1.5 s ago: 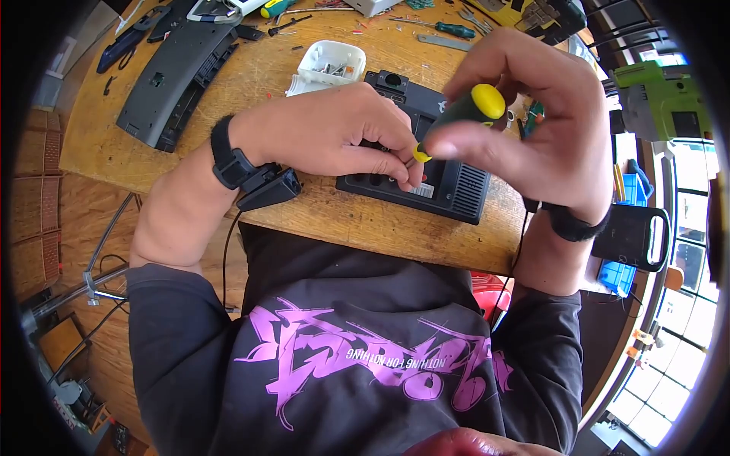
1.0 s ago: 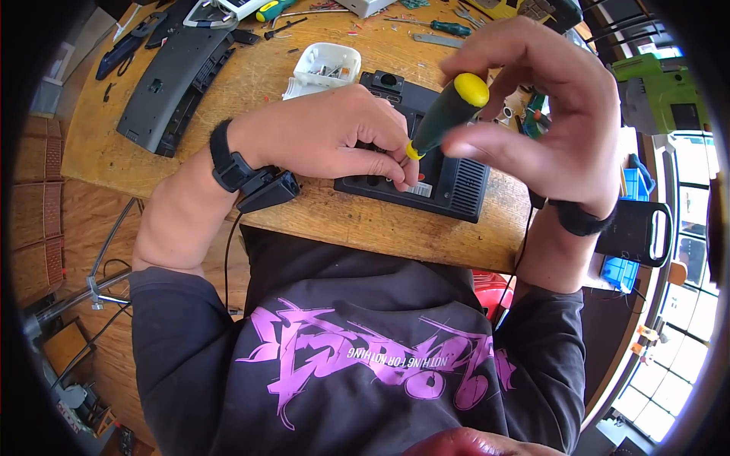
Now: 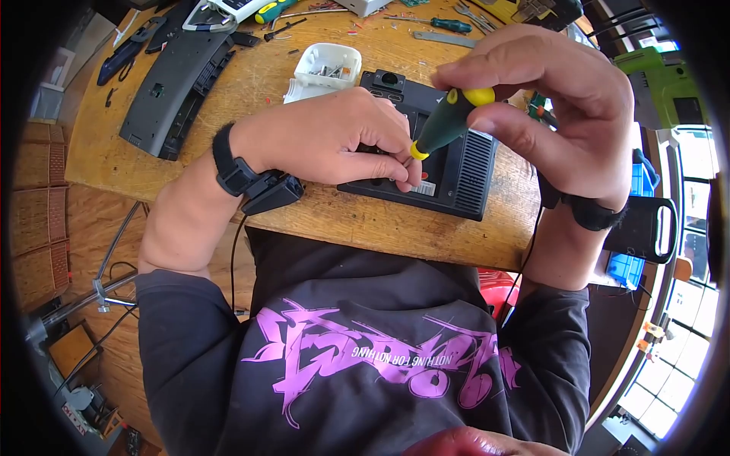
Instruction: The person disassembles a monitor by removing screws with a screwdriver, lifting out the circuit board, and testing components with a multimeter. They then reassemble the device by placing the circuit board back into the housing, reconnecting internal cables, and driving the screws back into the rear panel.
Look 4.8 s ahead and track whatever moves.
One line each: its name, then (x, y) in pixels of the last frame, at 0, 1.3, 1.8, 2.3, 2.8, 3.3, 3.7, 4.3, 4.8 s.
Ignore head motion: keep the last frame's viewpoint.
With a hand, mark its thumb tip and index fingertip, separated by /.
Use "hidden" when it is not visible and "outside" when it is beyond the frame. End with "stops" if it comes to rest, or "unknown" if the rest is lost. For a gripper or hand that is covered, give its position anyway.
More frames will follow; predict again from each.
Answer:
right hand: (466, 141)/(477, 74) (470, 162)/(476, 93) (463, 160)/(468, 92) (465, 167)/(473, 99) (455, 168)/(466, 96) (448, 167)/(456, 96) (436, 154)/(440, 92) (437, 147)/(441, 91) (421, 148)/(430, 99)

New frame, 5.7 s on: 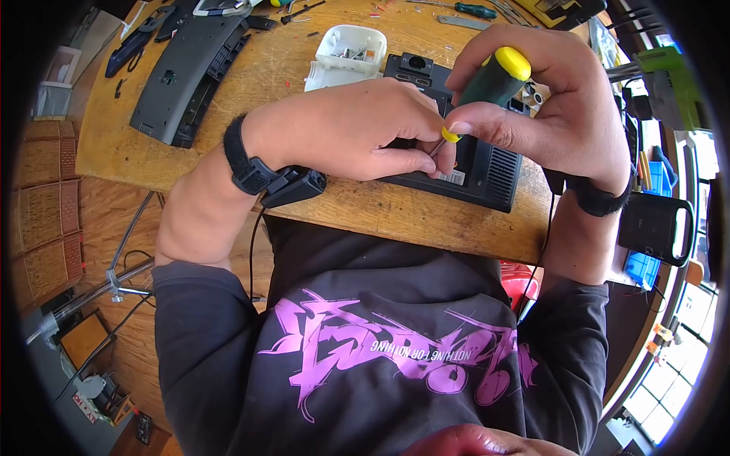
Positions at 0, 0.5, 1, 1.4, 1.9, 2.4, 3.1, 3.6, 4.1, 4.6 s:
right hand: (460, 138)/(465, 83) (456, 132)/(461, 82) (455, 131)/(460, 82) (452, 133)/(457, 84) (438, 138)/(446, 95) (427, 141)/(437, 99) (425, 140)/(437, 101) (423, 138)/(436, 101) stops

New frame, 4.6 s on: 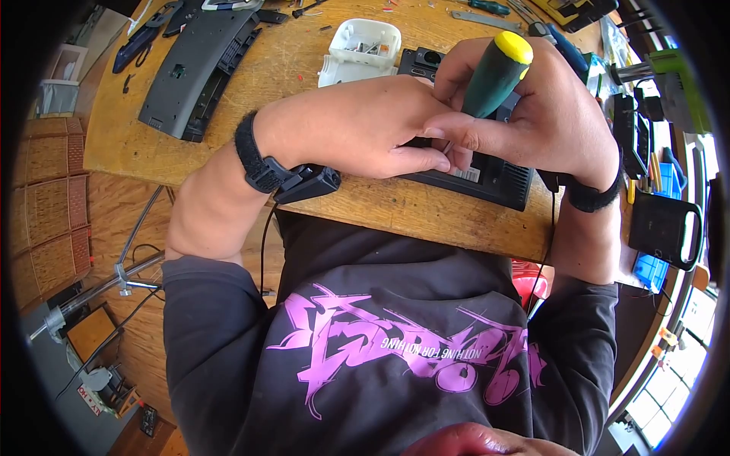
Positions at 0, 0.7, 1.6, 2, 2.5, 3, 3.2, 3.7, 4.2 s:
green and yellow screwdriver: (486, 90) (487, 90) (486, 94) (485, 95) (485, 95) (485, 95) (485, 95) (485, 101) (493, 105)
right hand: (437, 133)/(449, 95) (433, 135)/(446, 95) (427, 137)/(443, 94) (426, 136)/(445, 95) (427, 136)/(446, 95) (425, 136)/(443, 95) (427, 138)/(445, 95) (489, 134)/(458, 39) (453, 110)/(470, 34)

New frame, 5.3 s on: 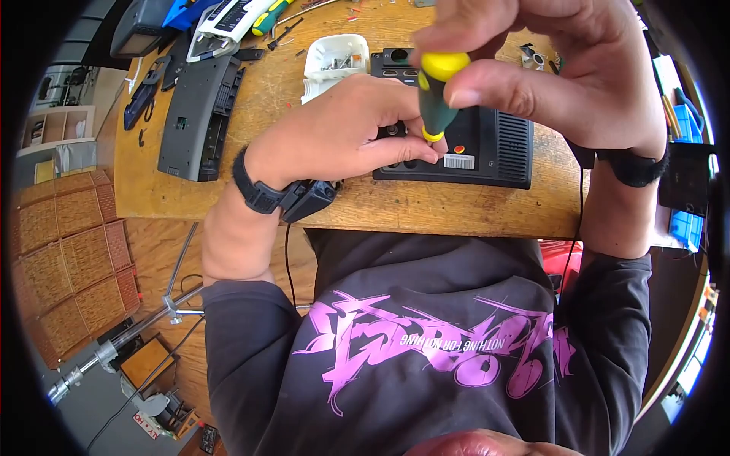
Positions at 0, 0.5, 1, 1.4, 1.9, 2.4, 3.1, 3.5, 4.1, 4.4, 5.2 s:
green and yellow screwdriver: (436, 104) (441, 101) (443, 87) (467, 94) (495, 84) (489, 81) (466, 82) (465, 82) (464, 84) (459, 85) (458, 84)
left hand: (429, 156)/(434, 141) (430, 158)/(433, 148) (422, 150)/(427, 148) (348, 14)/(353, 14) (317, 56)/(314, 46) (315, 67)/(314, 60) (308, 57)/(310, 50) (313, 59)/(309, 53) (311, 65)/(309, 57) (311, 56)/(309, 51) (311, 62)/(314, 55)
right hand: (459, 76)/(445, 44) (448, 94)/(441, 50) (437, 58)/(431, 24) (483, 101)/(471, 52) (518, 90)/(498, 42) (510, 84)/(496, 47) (474, 71)/(461, 31) (475, 72)/(461, 35) (474, 73)/(465, 34) (474, 70)/(471, 35) (475, 68)/(474, 38)

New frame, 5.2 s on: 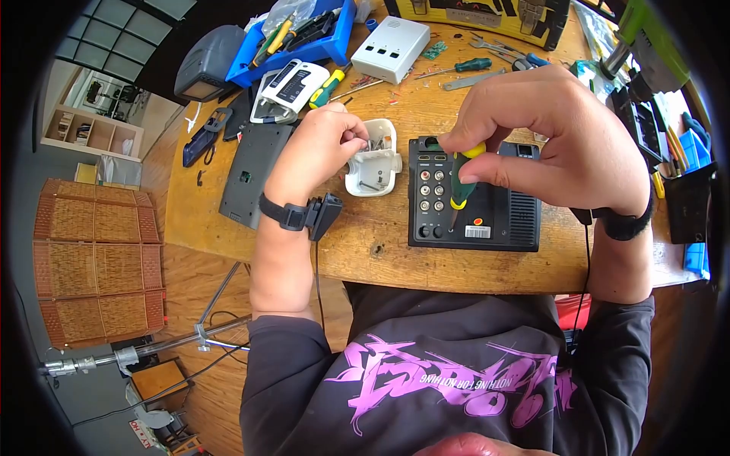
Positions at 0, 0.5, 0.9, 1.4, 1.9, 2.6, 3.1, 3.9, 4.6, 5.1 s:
green and yellow screwdriver: (463, 184) (474, 180) (508, 151) (518, 167) (602, 130) (666, 146) (667, 154) (605, 159) (583, 157) (568, 149)
small metal screw: (368, 144) (367, 147) (366, 145) (365, 147) (423, 142) (519, 178) (520, 177) (515, 177) stops
left hand: (360, 142)/(363, 136) (359, 147)/(359, 140) (358, 146)/(359, 139) (359, 147)/(358, 141) (413, 142)/(414, 134) (508, 176)/(519, 170) (506, 178)/(526, 169) (487, 164)/(500, 149) (505, 173)/(506, 164) (509, 173)/(507, 166)
right hand: (475, 171)/(474, 149) (487, 163)/(482, 137) (514, 138)/(517, 119) (519, 160)/(545, 144) (596, 120)/(603, 98) (662, 164)/(665, 143) (666, 166)/(669, 146) (607, 149)/(619, 122) (590, 154)/(600, 131) (573, 141)/(574, 115)

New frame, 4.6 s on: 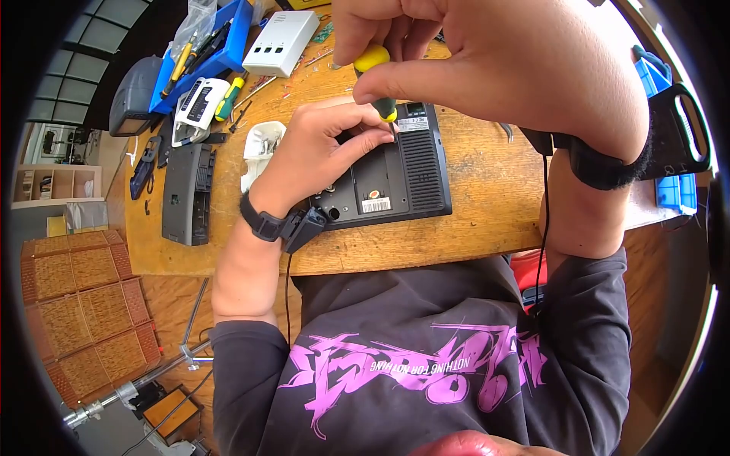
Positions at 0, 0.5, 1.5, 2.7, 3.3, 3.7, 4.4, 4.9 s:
green and yellow screwdriver: (381, 95) (368, 93) (368, 100) (347, 114) (361, 119) (337, 125) (356, 117) (355, 119)
left hand: (385, 138)/(386, 128) (388, 138)/(386, 131) (388, 134)/(390, 129) (386, 140)/(393, 136) (391, 147)/(394, 135) (386, 139)/(395, 135) (395, 144)/(383, 142) (385, 141)/(376, 142)
right hand: (387, 86)/(404, 52) (363, 81)/(371, 49) (370, 82)/(367, 54) (346, 120)/(367, 66) (358, 128)/(386, 76) (339, 140)/(324, 92) (349, 129)/(362, 100) (350, 133)/(370, 98)

